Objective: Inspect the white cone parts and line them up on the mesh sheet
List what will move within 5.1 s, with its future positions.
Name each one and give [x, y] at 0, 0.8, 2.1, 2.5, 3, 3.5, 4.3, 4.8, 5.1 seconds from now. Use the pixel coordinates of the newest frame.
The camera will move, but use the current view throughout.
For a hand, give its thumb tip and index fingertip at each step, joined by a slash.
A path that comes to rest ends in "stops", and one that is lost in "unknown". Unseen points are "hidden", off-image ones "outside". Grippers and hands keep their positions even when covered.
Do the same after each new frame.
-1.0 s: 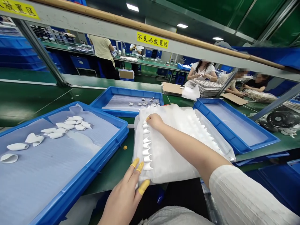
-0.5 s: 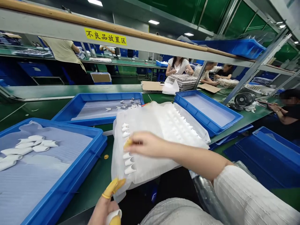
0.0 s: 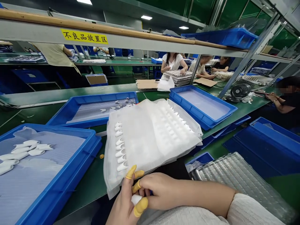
white cone part: [136, 200] [143, 184] [146, 187] [146, 188] [147, 189] [147, 190] [147, 191] [145, 188] [145, 186]
right hand: [139, 208]/[143, 200] [144, 179]/[147, 185] [148, 183]/[149, 186] [147, 186]/[149, 187] [148, 188]/[152, 188] [151, 184]/[152, 188] [142, 184]/[150, 184] [144, 181]/[149, 185] [146, 183]/[148, 183]

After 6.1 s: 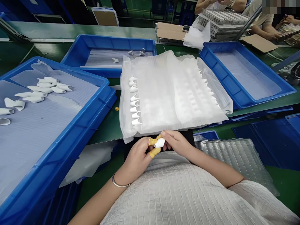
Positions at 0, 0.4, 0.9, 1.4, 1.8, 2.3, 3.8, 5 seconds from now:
left hand: [158, 147]/[155, 148] [156, 145]/[154, 145] [156, 146]/[154, 142] [157, 146]/[154, 143] [155, 144]/[153, 143] [156, 146]/[153, 143] [157, 146]/[155, 143] [156, 145]/[153, 148]
right hand: [159, 134]/[159, 143] [159, 141]/[160, 144] [159, 142]/[160, 145] [158, 140]/[159, 144] [158, 146]/[157, 138] [159, 145]/[156, 137] [159, 147]/[157, 138] [158, 147]/[154, 143]

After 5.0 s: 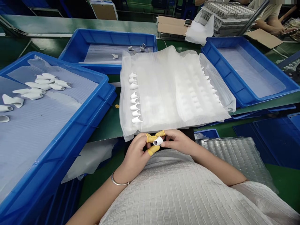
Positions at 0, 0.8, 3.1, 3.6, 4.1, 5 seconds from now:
white cone part: [158, 141] [165, 145] [131, 70] stops
white cone part: hidden hidden hidden hidden [147, 133] [156, 133]
white cone part: hidden hidden hidden hidden [139, 142] [142, 153]
left hand: [157, 143]/[154, 146] [144, 142]/[145, 132] unknown
right hand: [159, 145]/[155, 140] [171, 146]/[171, 143] [180, 116]/[177, 121] [175, 131]/[172, 132] [152, 140]/[154, 133] [159, 134]/[161, 139]

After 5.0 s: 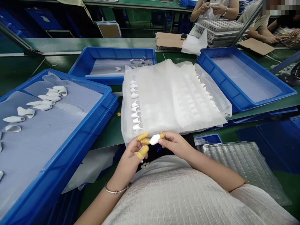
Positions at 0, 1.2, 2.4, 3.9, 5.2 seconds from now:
white cone part: [155, 139] [157, 145] stops
white cone part: [142, 160] [146, 153] stops
left hand: [148, 145]/[149, 136] [158, 151]/[157, 145] [158, 151]/[157, 147] [158, 150]/[155, 150] [158, 150]/[156, 146]
right hand: [158, 141]/[160, 145] [164, 133]/[166, 143] [157, 144]/[162, 144] [156, 145]/[158, 149] [159, 148]/[159, 148]

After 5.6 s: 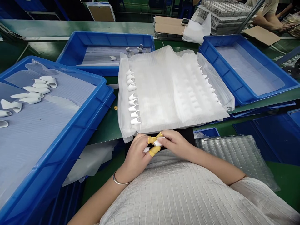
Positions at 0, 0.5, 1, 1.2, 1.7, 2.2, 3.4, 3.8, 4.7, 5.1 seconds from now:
white cone part: [157, 142] [158, 141] [158, 140] [157, 141] [158, 143] [161, 148] [158, 141] [160, 152] [130, 68] [129, 70]
white cone part: [147, 149] [145, 149] [145, 149] [145, 149] [145, 150] hidden hidden [127, 144] hidden hidden
white mesh sheet: [170, 91] [170, 91] [170, 91] [170, 91] [170, 91] [170, 91] [170, 91] [170, 91] [170, 91] [165, 97]
left hand: [159, 146]/[156, 146] [156, 144]/[155, 141] [156, 145]/[155, 140] [156, 144]/[155, 141] [158, 146]/[157, 141] [156, 151]/[156, 153] [150, 147]/[148, 156] [137, 137]/[136, 135] [126, 140]/[134, 132] [142, 138]/[150, 131]
right hand: [157, 138]/[161, 144] [160, 144]/[159, 142] [159, 142]/[159, 143] [159, 147]/[157, 138] [159, 146]/[155, 142] [160, 142]/[162, 145] [158, 136]/[163, 141] [163, 148]/[167, 150] [129, 70]/[131, 68] [142, 73]/[140, 72]

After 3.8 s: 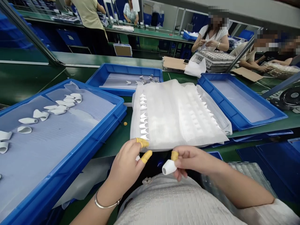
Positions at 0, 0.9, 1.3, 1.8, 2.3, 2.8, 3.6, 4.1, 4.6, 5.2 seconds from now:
white cone part: [169, 167] [144, 92] stops
white cone part: [138, 158] hidden hidden hidden [142, 177] [147, 174] [181, 165] [183, 165] [177, 172] [174, 165]
white cone part: hidden hidden hidden hidden hidden hidden [170, 171] [167, 176] [164, 180] [164, 175]
left hand: [147, 152]/[146, 149] [136, 155]/[144, 147] [150, 154]/[157, 147] [150, 149]/[154, 147] [150, 155]/[152, 165] [142, 158]/[152, 164] [182, 173]/[178, 165] [181, 172]/[179, 174] [176, 178]/[172, 171] [173, 171]/[171, 170]
right hand: [173, 163]/[175, 166] [143, 94]/[144, 92] [153, 97]/[151, 95] [148, 99]/[149, 97] [162, 170]/[164, 170] [146, 180]/[151, 179] [180, 169]/[185, 170] [187, 154]/[185, 161] [181, 178]/[178, 168] [177, 151]/[176, 161]

